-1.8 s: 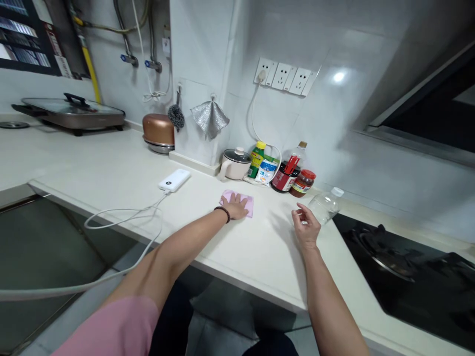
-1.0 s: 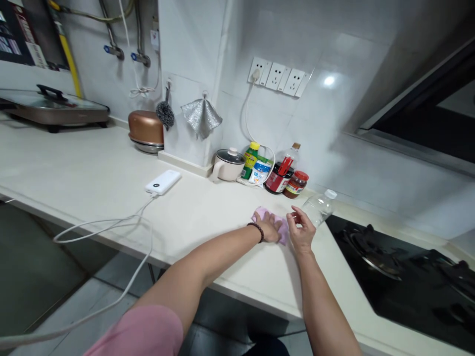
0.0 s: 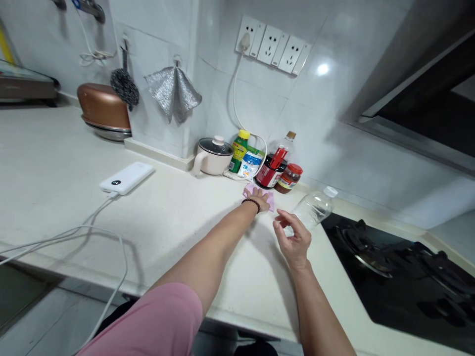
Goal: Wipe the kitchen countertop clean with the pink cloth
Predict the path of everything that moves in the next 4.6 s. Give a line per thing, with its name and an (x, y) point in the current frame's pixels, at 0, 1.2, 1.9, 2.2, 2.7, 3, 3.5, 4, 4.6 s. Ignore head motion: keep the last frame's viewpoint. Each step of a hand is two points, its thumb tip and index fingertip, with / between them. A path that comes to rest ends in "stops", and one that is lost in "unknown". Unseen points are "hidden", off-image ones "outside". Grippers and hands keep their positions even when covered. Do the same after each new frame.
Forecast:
pink cloth: (259, 197) (238, 209) (204, 183) (189, 183) (173, 175) (169, 181) (138, 228) (214, 235) hidden
left hand: (270, 207)/(268, 194) (249, 220)/(250, 205) (215, 188)/(213, 178) (200, 188)/(198, 176) (184, 180)/(183, 170) (181, 186)/(180, 175) (157, 237)/(162, 213) (226, 252)/(230, 227) unknown

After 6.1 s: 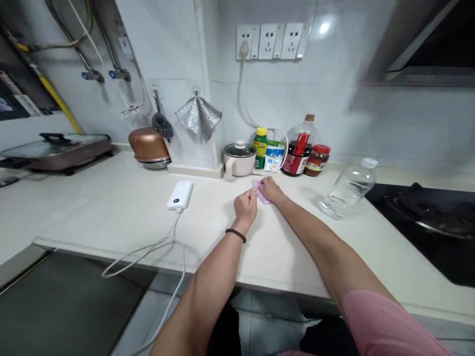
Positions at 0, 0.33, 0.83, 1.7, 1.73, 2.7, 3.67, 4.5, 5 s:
pink cloth: (263, 191) (267, 193) (276, 203) (269, 256) (263, 254) (377, 251) (377, 251) (377, 251) (302, 221)
clear plastic bottle with white cap: (349, 189) (349, 189) (349, 189) (349, 189) (349, 189) hidden (299, 203) (350, 183) (350, 183)
left hand: (253, 189)/(253, 204) (251, 189)/(249, 205) (243, 185)/(244, 201) (239, 179)/(242, 197) (236, 179)/(240, 197) (244, 185)/(242, 201) (235, 183)/(238, 198) (238, 185)/(240, 199) (240, 183)/(242, 198)
right hand: (257, 187)/(259, 186) (262, 190)/(262, 189) (271, 199)/(271, 194) (256, 263)/(250, 242) (248, 264)/(241, 244) unknown

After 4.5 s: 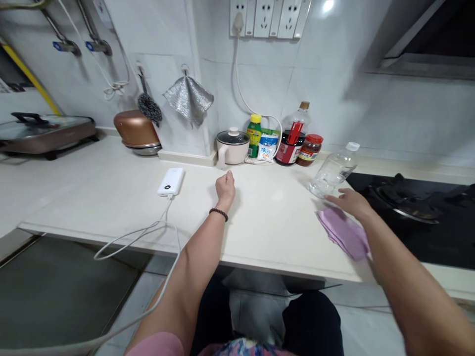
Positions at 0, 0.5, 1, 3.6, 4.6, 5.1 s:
pink cloth: (344, 232) (288, 205) (274, 179) hidden (356, 202) (329, 182)
left hand: (229, 171)/(231, 185) (231, 170)/(233, 184) (236, 172)/(235, 187) (250, 180)/(243, 193) (252, 181)/(244, 193) (255, 184)/(246, 196)

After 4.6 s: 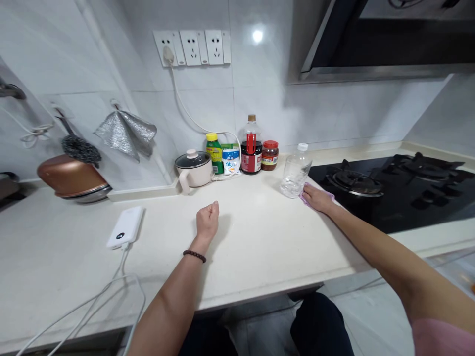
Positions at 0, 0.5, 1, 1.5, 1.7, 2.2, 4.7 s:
pink cloth: (315, 197) (290, 184) (308, 194) (330, 208) (346, 224) (250, 248) (308, 230)
left hand: (216, 203)/(210, 218) (219, 205)/(214, 220) (216, 204)/(211, 219) (212, 204)/(208, 219) (211, 203)/(208, 218) (208, 201)/(206, 216) (152, 273)/(155, 284)
right hand: (302, 193)/(297, 188) (282, 185)/(277, 180) unknown

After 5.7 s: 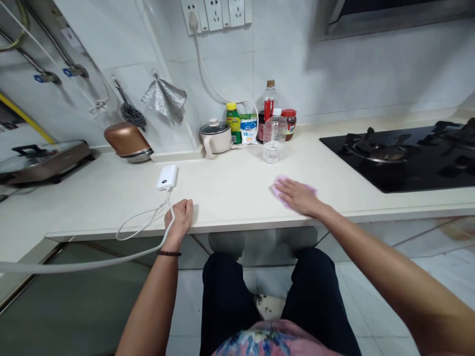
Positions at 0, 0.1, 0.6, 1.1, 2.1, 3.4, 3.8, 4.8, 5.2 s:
pink cloth: (292, 194) (323, 190) (261, 185) (236, 191) (227, 184) (226, 181) (216, 179) (208, 180) (235, 185)
left hand: (190, 202)/(190, 213) (190, 202)/(191, 213) (191, 202)/(192, 211) (215, 196)/(215, 200) (241, 186)/(236, 177) (238, 181)/(236, 173) (230, 177)/(226, 171) (224, 178)/(216, 171) (251, 192)/(248, 180)
right hand: (280, 195)/(274, 187) (305, 190)/(300, 183) (247, 182)/(247, 176) (269, 153)/(264, 150) (254, 159)/(251, 161) (254, 165)/(254, 161) (251, 166)/(251, 162) stops

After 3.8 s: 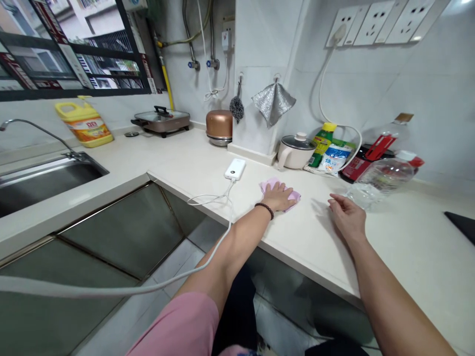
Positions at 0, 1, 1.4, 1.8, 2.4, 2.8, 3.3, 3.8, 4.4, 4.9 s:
pink cloth: (280, 194) (272, 190) (301, 213) (301, 198) (265, 185) (279, 203) (323, 224) (306, 224) (311, 213) (316, 225)
left hand: (297, 201)/(293, 191) (291, 198)/(283, 186) (321, 231)/(317, 214) (321, 209)/(316, 196) (281, 190)/(275, 182) (297, 215)/(291, 200) (351, 246)/(345, 224) (309, 216)/(310, 203) (264, 203)/(263, 206) (266, 208)/(266, 199)
right hand: (331, 201)/(330, 196) (329, 201)/(326, 196) (329, 201)/(326, 195) (330, 201)/(327, 196) (330, 203)/(326, 197) (328, 201)/(325, 196) (341, 202)/(337, 196) (315, 209)/(312, 200) (314, 212)/(312, 207) (312, 239)/(306, 216)

